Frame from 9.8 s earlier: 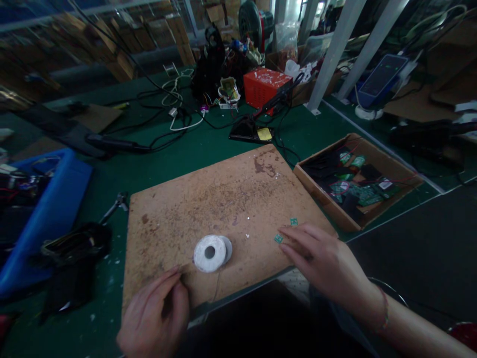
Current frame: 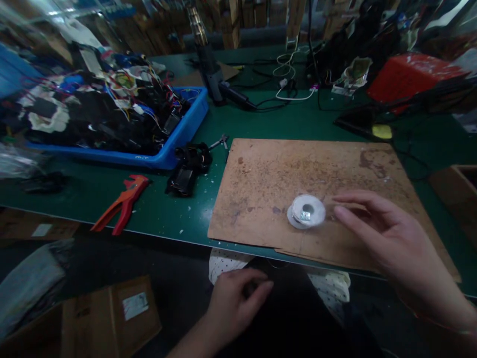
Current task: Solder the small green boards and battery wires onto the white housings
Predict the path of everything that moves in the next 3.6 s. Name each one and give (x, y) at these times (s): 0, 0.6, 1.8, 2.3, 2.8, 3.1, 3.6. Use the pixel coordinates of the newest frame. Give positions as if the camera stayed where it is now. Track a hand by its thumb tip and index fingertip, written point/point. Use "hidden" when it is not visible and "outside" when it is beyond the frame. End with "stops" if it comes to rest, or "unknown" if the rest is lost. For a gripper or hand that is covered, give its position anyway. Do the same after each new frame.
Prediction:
black and red soldering iron: (417, 101) (417, 101) (417, 101) (417, 101) outside outside (417, 246)
thin solder wire: hidden (325, 258) (305, 273) (292, 253) (280, 234) (278, 228) (288, 234)
left hand: (267, 281)/(269, 283) (329, 284)/(334, 272) (298, 287)/(300, 286) unknown
right hand: (334, 210)/(333, 201) (329, 282)/(328, 259) unknown

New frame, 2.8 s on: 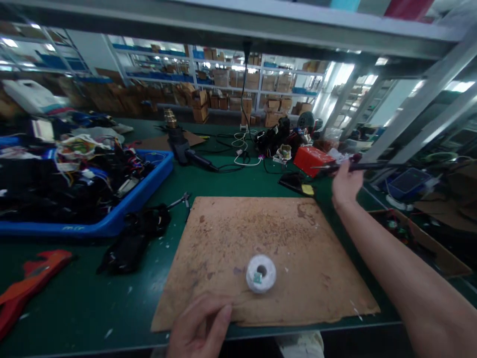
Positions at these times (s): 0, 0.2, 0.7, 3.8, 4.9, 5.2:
black and red soldering iron: (350, 167) (362, 206) (336, 284) (317, 289) stops
thin solder wire: (238, 299) (236, 292) (245, 298) (253, 303) (252, 298) (253, 297)
left hand: (226, 302)/(232, 304) (224, 294)/(229, 299) (237, 307)/(239, 317) (245, 315)/(250, 328) (243, 313)/(248, 324) (246, 311)/(249, 324)
right hand: (344, 157)/(339, 163) (373, 206)/(356, 197) (329, 272)/(331, 290) (314, 281)/(320, 293) stops

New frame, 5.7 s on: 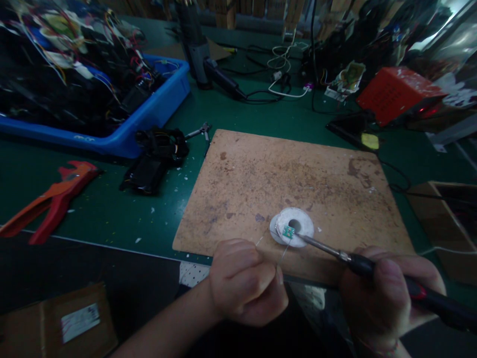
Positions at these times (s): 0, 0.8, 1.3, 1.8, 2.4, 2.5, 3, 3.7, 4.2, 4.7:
thin solder wire: (283, 255) (283, 254) (283, 253) (284, 251) (283, 251) (284, 251) (284, 250) (283, 250) (281, 242) (282, 242)
left hand: (273, 267)/(276, 282) (272, 267)/(276, 282) (272, 265)/(276, 283) (274, 263)/(277, 279) (271, 265)/(275, 280) (272, 265)/(276, 280) (273, 266)/(276, 279) (274, 259)/(279, 269) (274, 251)/(276, 259) (275, 252)/(279, 262)

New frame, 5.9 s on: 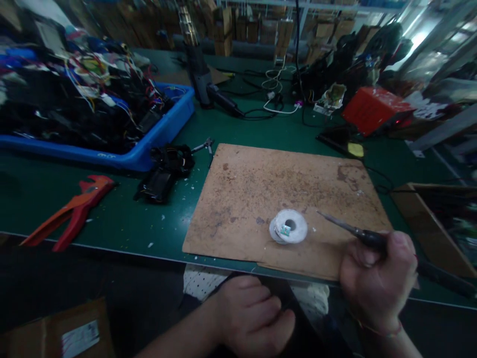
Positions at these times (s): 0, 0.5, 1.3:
black and red soldering iron: (388, 246) (421, 215) (471, 168)
thin solder wire: (259, 266) (254, 292) hidden
left hand: (279, 308)/(289, 313) (247, 324)/(262, 310) (286, 240)/(280, 225)

